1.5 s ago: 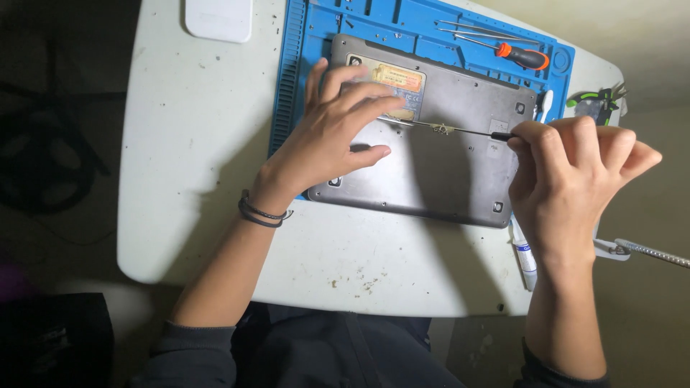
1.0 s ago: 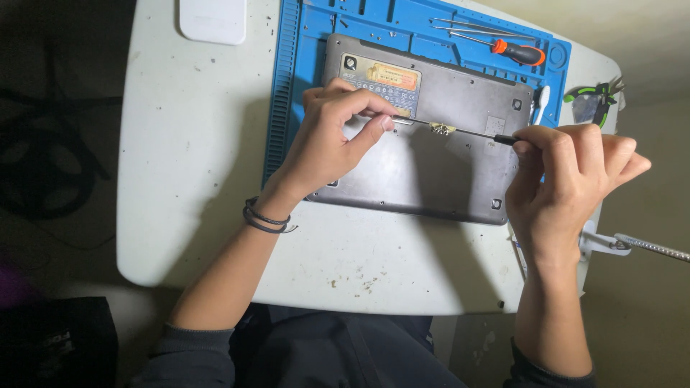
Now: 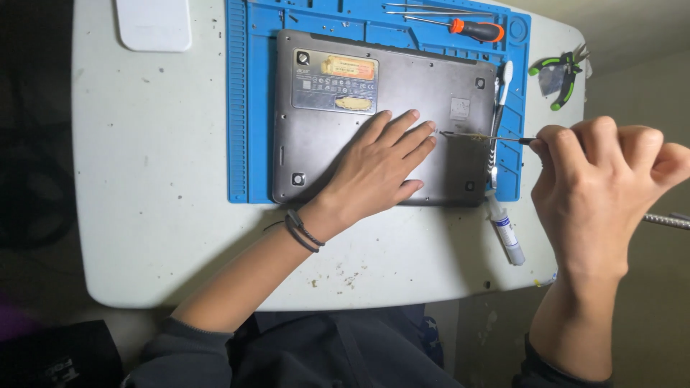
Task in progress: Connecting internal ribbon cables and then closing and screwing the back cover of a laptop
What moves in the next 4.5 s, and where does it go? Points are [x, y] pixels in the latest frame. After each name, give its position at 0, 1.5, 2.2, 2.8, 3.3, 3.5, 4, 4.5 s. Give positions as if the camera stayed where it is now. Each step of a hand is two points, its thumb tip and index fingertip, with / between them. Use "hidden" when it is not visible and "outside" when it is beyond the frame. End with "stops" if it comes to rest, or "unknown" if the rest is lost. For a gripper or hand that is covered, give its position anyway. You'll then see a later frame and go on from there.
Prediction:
black-handled precision screwdriver: [505, 139] [477, 128] [478, 128] [477, 128] [477, 125] [480, 122] [430, 141] [424, 148]
left hand: [423, 184]/[433, 139] [420, 185]/[431, 139] [384, 122]/[359, 52] [377, 133]/[362, 72] [376, 139]/[375, 95] [394, 148]/[398, 113] [384, 137]/[386, 139] [378, 151]/[372, 156]
right hand: [546, 122]/[550, 148] [507, 117]/[531, 135] [510, 120]/[531, 137] [556, 124]/[537, 147] [502, 106]/[536, 117] [514, 114]/[530, 121] [471, 132]/[473, 149] [463, 134]/[467, 151]

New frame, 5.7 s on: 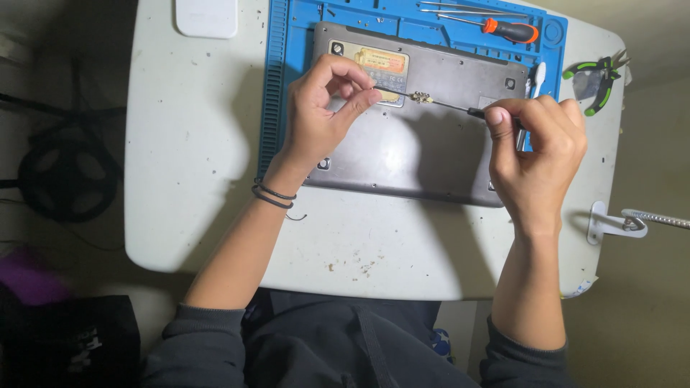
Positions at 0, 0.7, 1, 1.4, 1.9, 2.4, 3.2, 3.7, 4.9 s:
black-handled precision screwdriver: [453, 107] [462, 110] [455, 113] [426, 109] [393, 108] [412, 107] [423, 102] [437, 112] [433, 130]
left hand: [379, 92]/[362, 86] [377, 103]/[382, 111] [369, 119]/[372, 96] [369, 119]/[371, 103] [368, 123]/[372, 102] [369, 121]/[370, 101] [367, 119]/[376, 99] [399, 123]/[401, 106] [393, 117]/[392, 138]
right hand: [497, 103]/[491, 124] [500, 91]/[498, 109] [488, 91]/[494, 110] [482, 83]/[466, 109] [443, 85]/[441, 116] [457, 91]/[460, 111] [471, 80]/[476, 99] [490, 96]/[496, 117] [479, 123]/[485, 145]

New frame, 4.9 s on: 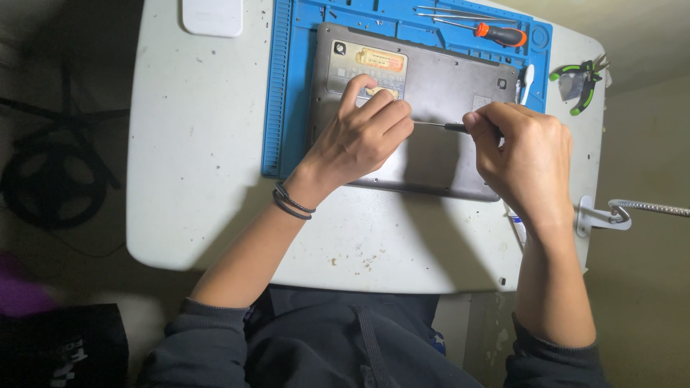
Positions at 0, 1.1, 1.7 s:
black-handled precision screwdriver: [433, 124] [458, 114] [355, 75]
left hand: [398, 109]/[396, 129] [376, 94]/[378, 102] [311, 106]/[312, 72]
right hand: [477, 116]/[483, 137] [508, 98]/[511, 124] [395, 34]/[396, 67]

